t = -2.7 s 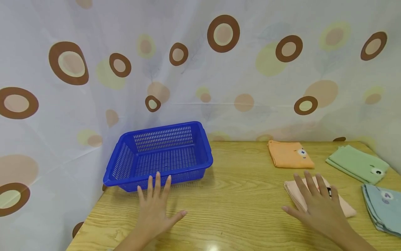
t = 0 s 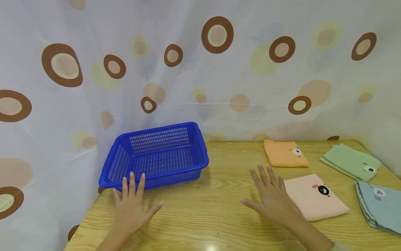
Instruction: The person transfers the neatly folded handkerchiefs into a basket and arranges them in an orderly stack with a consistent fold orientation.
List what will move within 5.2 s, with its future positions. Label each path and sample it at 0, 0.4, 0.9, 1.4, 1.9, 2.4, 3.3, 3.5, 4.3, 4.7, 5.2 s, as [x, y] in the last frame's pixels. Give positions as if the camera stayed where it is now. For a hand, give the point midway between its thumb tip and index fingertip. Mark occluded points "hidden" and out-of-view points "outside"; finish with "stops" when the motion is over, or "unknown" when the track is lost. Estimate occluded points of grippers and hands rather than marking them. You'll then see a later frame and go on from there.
left hand: [161, 184] [156, 183] [148, 181] [144, 180] [138, 177] [135, 175] [135, 171] [135, 170] [134, 166] stops

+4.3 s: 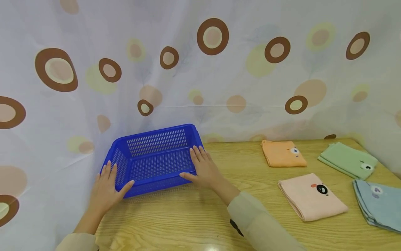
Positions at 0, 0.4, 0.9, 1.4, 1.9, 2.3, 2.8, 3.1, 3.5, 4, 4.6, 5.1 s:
blue plastic basket: [154, 160] [153, 160] [154, 159] [154, 159] [153, 160] [154, 160] [155, 160] [155, 160] [156, 160] [157, 160] [159, 160] [163, 160]

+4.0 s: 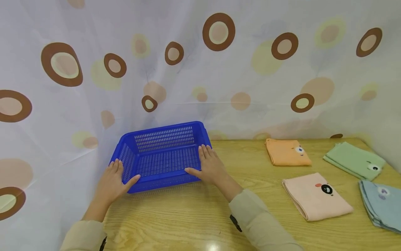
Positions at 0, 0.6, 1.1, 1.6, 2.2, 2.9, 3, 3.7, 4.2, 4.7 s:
blue plastic basket: [161, 156] [163, 156] [166, 156] [170, 156] [174, 156] [178, 155] [178, 155] [181, 155] [183, 155] [185, 155]

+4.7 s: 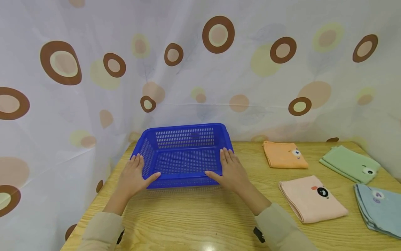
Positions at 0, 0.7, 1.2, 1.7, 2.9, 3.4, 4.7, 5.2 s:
blue plastic basket: [183, 155] [183, 156] hidden hidden [190, 155] hidden [193, 156] [196, 156]

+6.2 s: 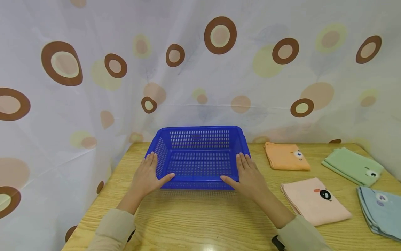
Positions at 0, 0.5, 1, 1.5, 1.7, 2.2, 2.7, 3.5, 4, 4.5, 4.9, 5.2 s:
blue plastic basket: [198, 158] [199, 158] [203, 158] [204, 159] [205, 159] [206, 160] [208, 160] [212, 160] [214, 160] [217, 161] stops

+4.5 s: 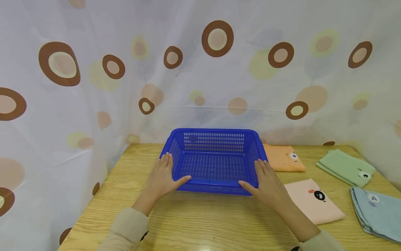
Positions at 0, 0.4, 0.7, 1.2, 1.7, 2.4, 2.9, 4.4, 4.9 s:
blue plastic basket: [214, 162] [215, 162] [216, 162] [219, 162] [220, 162] [221, 162] [222, 162] hidden [221, 162]

